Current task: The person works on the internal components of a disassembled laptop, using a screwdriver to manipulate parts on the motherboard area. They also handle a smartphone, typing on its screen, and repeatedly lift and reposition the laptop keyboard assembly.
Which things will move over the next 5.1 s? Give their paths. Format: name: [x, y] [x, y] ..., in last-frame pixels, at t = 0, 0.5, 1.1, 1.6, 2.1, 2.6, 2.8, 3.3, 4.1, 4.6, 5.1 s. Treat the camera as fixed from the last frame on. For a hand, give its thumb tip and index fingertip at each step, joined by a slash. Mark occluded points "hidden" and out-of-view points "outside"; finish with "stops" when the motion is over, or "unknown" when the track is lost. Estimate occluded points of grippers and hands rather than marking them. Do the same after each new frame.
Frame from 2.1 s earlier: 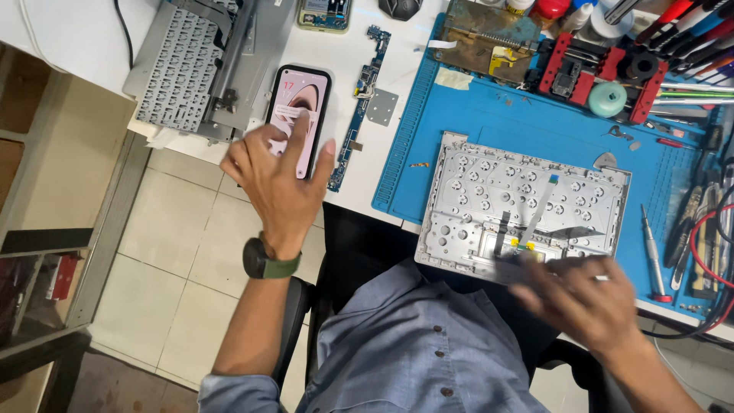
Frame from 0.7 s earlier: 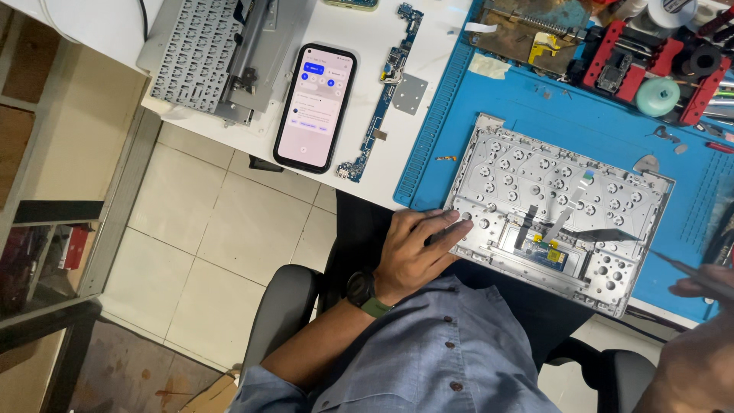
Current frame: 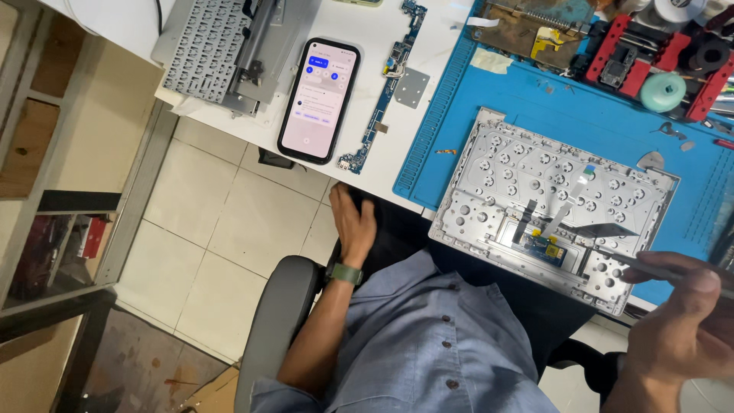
silver screwdriver with red cap: [663, 273] [666, 278] [673, 286] [675, 287] [680, 286] [679, 280] [659, 262] [657, 259] [626, 245] [628, 244] [573, 224]
left hand: [366, 207]/[353, 185] [359, 229]/[357, 215] [358, 228]/[370, 213] [350, 198]/[356, 198] [357, 212]/[362, 210] [446, 283]/[450, 274] [508, 308]/[513, 300] [533, 282]/[520, 255] [531, 278]/[511, 221] stops
right hand: [708, 276]/[651, 284] [715, 281]/[653, 288] [718, 290]/[696, 285] [698, 283]/outside [694, 276]/[733, 267] [693, 275]/[733, 267] [672, 261]/[715, 247] [664, 258]/[699, 239] [641, 248]/[646, 225] [626, 251]/[633, 230] [565, 227]/[565, 203]

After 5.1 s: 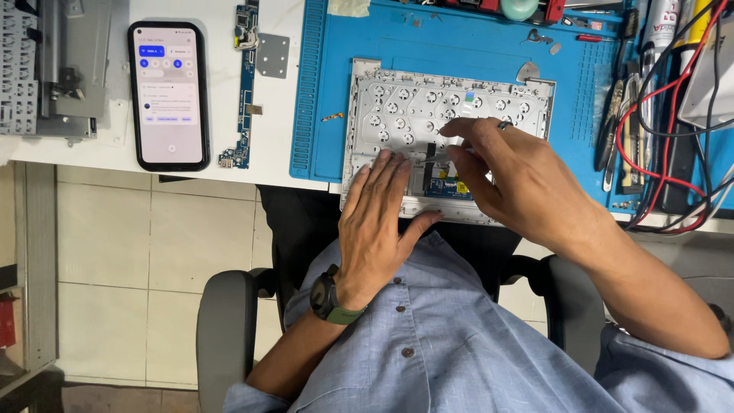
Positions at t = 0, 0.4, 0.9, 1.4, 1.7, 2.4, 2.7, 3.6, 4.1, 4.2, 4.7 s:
silver laptop keyboard assembly: [447, 147] [447, 147] [447, 147] [447, 147] [447, 149] [529, 140] [581, 113] [467, 116] [471, 110] [471, 107] [460, 95]
silver screwdriver with red cap: [456, 158] [439, 154] [435, 154] [527, 150] [604, 241] outside [722, 252] [674, 112] [709, 92] [698, 78] [630, 4]
left hand: [444, 218]/[410, 171] [443, 218]/[410, 171] [443, 218]/[408, 171] [437, 221]/[405, 171] [361, 209]/[320, 191] [425, 246]/[374, 156] [395, 191]/[392, 179] [420, 118]/[353, 94] [440, 37]/[420, 44] [436, 30]/[421, 35] [440, 25]/[418, 21]
right hand: [457, 162]/[450, 138] [445, 157]/[439, 136] [422, 168]/[424, 131] [528, 143]/[530, 112] [569, 226]/[561, 226] [674, 263]/[683, 266] outside [613, 86]/[617, 101] [625, 75]/[668, 18] [608, 73]/[639, 22] [573, 32]/[579, 12]

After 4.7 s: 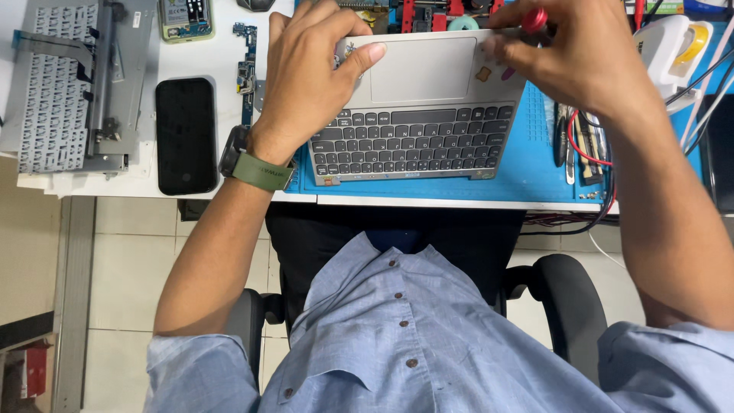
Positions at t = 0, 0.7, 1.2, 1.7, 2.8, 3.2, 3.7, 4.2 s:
silver laptop keyboard assembly: [415, 110] [411, 106] [410, 106] [410, 107] [412, 115] [413, 117] [410, 122] [418, 129]
silver screwdriver with red cap: [530, 24] outside outside outside [447, 18] [446, 37] [447, 42] [551, 33]
left hand: [383, 55]/[365, 54] [367, 33]/[345, 59] [363, 36]/[348, 62] [363, 38]/[361, 55] [402, 93]/[376, 54] [407, 86]/[399, 60] [404, 106]/[397, 74] [412, 113]/[427, 74]
right hand: [493, 50]/[495, 35] [449, 65]/[462, 45] [434, 67]/[448, 53] [431, 66]/[452, 46] [428, 84]/[447, 56] [432, 104]/[453, 88] [433, 106]/[467, 84] [501, 12]/[541, 72]

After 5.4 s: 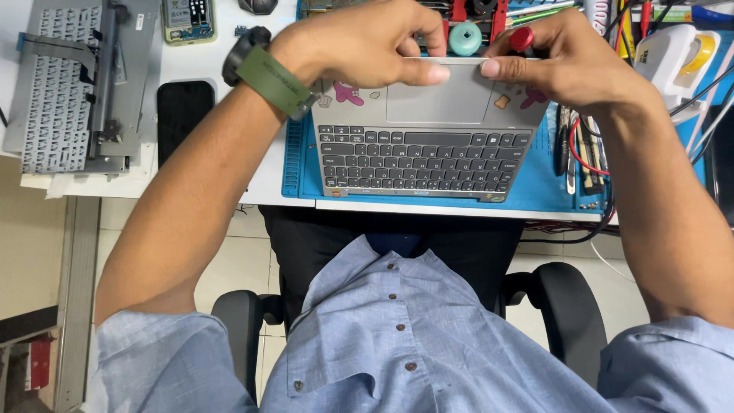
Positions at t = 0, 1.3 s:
silver laptop keyboard assembly: [424, 130] [427, 148]
silver screwdriver with red cap: [521, 41] [454, 74]
left hand: [441, 84]/[432, 71] [380, 119]/[390, 97]
right hand: [481, 76]/[485, 78] [445, 138]/[485, 110]

